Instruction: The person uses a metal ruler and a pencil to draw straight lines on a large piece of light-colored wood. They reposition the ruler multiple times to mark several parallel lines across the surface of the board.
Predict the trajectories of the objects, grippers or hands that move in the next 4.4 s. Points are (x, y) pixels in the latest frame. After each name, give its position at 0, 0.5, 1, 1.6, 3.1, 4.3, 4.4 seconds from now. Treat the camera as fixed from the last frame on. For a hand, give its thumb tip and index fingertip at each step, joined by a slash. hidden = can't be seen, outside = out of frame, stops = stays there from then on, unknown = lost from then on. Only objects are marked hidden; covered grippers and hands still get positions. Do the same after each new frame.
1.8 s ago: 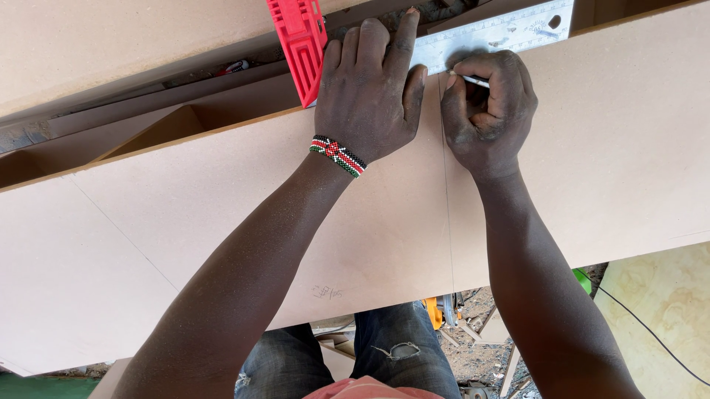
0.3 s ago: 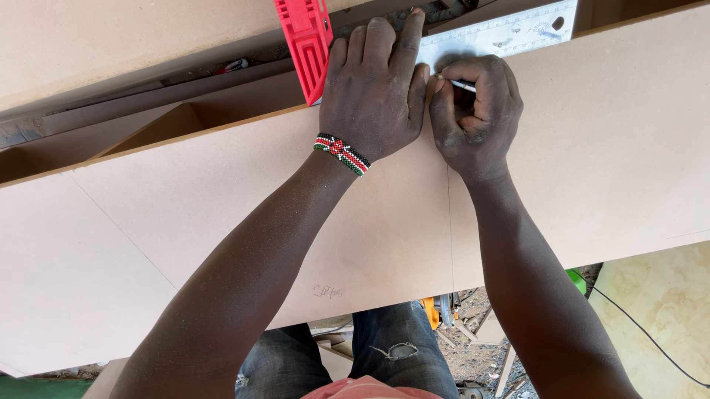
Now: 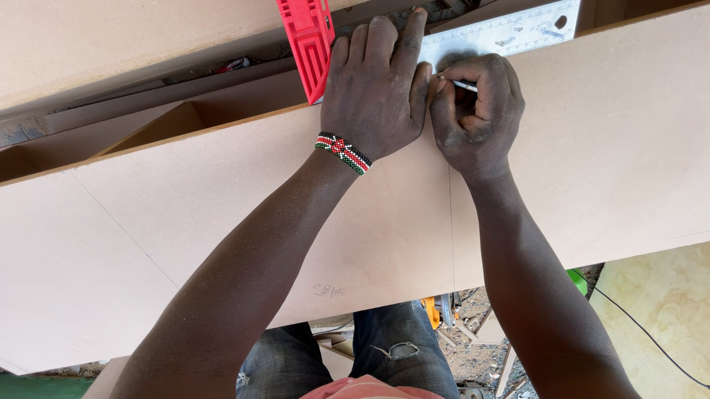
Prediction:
metal try square with red handle: (435, 50) (434, 50) (426, 70) (425, 128) (427, 103) stops
short pencil: (464, 85) (463, 85) (567, 110) (453, 196) (465, 111) (457, 99) (456, 99)
left hand: (427, 67)/(419, 10) (427, 67)/(419, 10) (407, 117)/(393, 42) (387, 101)/(367, 85) (391, 80)/(386, 37) stops
right hand: (446, 77)/(445, 76) (447, 78)/(447, 75) (521, 138)/(518, 100) (413, 217)/(434, 193) (457, 115)/(468, 116) (448, 94)/(454, 92) (448, 95)/(454, 92)

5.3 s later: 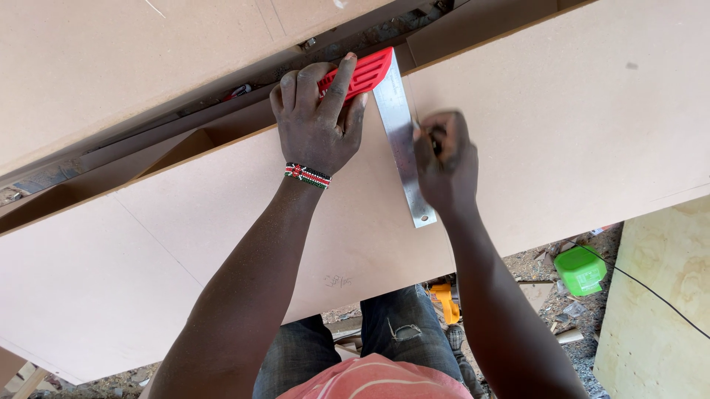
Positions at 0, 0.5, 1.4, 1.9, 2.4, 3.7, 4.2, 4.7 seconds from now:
metal try square with red handle: (394, 107) (393, 108) (399, 102) (405, 101) (404, 102) (398, 109) (169, 206) (118, 216)
short pencil: (428, 135) (444, 205) (456, 94) (440, 87) (432, 86) (460, 145) (294, 294) (165, 264)
left hand: (361, 90)/(349, 57) (360, 93)/(349, 58) (365, 92)/(353, 55) (361, 93)/(357, 57) (360, 93)/(356, 56) (362, 97)/(345, 56) (118, 196)/(108, 164) (83, 208)/(57, 181)
right hand: (417, 129)/(427, 134) (438, 201)/(440, 205) (448, 84)/(443, 92) (434, 84)/(426, 77) (427, 85)/(418, 78) (455, 143)/(452, 138) (291, 291)/(290, 283) (157, 267)/(177, 260)

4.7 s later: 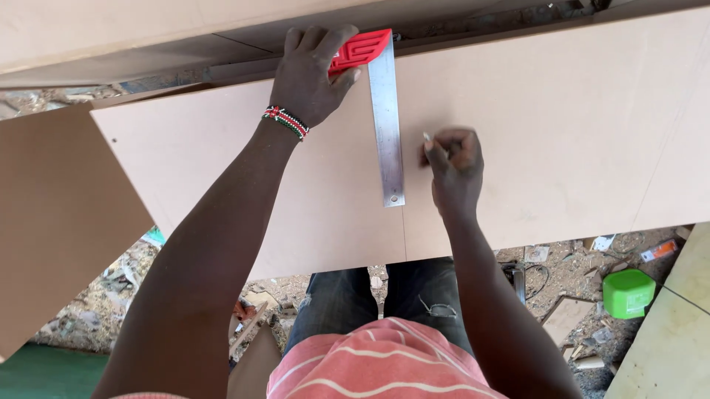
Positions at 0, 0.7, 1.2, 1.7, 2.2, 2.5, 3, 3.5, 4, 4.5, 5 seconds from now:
metal try square with red handle: (384, 89) (384, 88) (384, 88) (383, 88) (384, 88) (385, 88) (382, 89) (382, 88) (371, 91) stops
short pencil: (430, 142) (411, 77) (410, 77) (413, 169) (414, 191) (415, 193) (411, 157) (404, 73) (398, 84) (395, 81) (393, 78)
right hand: (428, 141)/(440, 142) (403, 71)/(404, 74) (402, 71)/(403, 72) (409, 162)/(411, 164) (408, 185)/(411, 186) (409, 188)/(412, 187) (405, 152)/(408, 158) (398, 69)/(405, 76) (393, 81)/(395, 82) (386, 76)/(392, 78) (386, 75)/(391, 77)

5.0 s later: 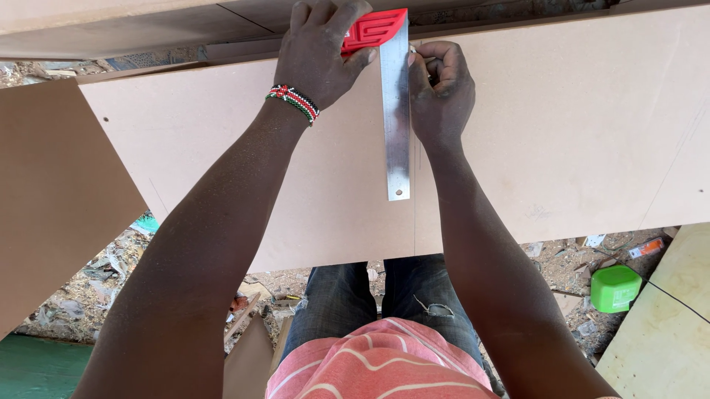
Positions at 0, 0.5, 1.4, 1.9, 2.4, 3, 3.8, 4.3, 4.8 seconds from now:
short pencil: (422, 59) (420, 61) (422, 63) (420, 62) (426, 105) (426, 141) (441, 81) (429, 60) (429, 215)
right hand: (414, 56)/(418, 58) (413, 57)/(417, 57) (414, 58)/(416, 58) (414, 57)/(417, 60) (419, 102)/(420, 104) (419, 138)/(422, 139) (432, 76)/(437, 75) (422, 57)/(418, 59) (422, 212)/(418, 211)

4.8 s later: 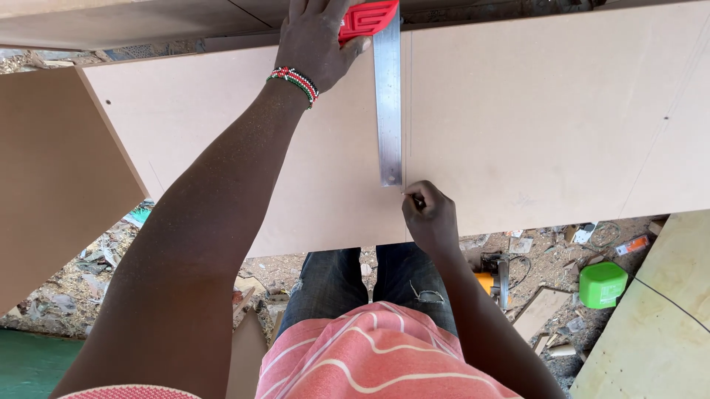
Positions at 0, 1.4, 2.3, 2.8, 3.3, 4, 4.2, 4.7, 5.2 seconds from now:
metal try square with red handle: (387, 60) (539, 119) outside (357, 29) (376, 25) (381, 25) stops
short pencil: (416, 201) (519, 193) outside outside (453, 5) outside outside (408, 3) (404, 4)
left hand: (366, 38)/outside (337, 114)/(319, 55) (344, 19)/(326, 8) (331, 63)/(337, 42) (346, 60)/(352, 39) (346, 60)/(359, 39) stops
right hand: (410, 198)/(406, 198) (499, 183)/(518, 186) (448, 38)/outside (439, 19)/outside (441, 9)/outside (397, 5)/(395, 6) (397, 9)/(396, 12) (395, 13)/(394, 18) (394, 15)/(393, 19)

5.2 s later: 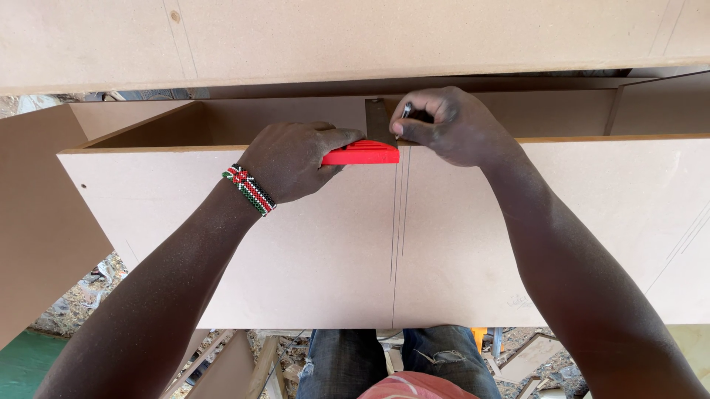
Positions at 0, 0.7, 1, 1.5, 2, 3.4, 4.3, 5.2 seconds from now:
metal try square with red handle: (379, 133) (388, 131) (391, 133) (391, 132) (391, 132) (619, 132) outside (709, 127)
short pencil: (404, 117) (421, 112) (418, 116) (417, 116) (417, 114) outside outside outside
left hand: (339, 165)/(357, 140) (345, 161)/(368, 138) (345, 162)/(371, 139) (343, 160)/(371, 138) (343, 160)/(371, 137) (581, 155)/(601, 122) (659, 147)/(692, 122) (649, 151)/(693, 123)
right hand: (392, 128)/(391, 130) (411, 118)/(409, 121) (408, 123)/(405, 125) (407, 122)/(404, 127) (406, 120)/(403, 124) outside outside outside

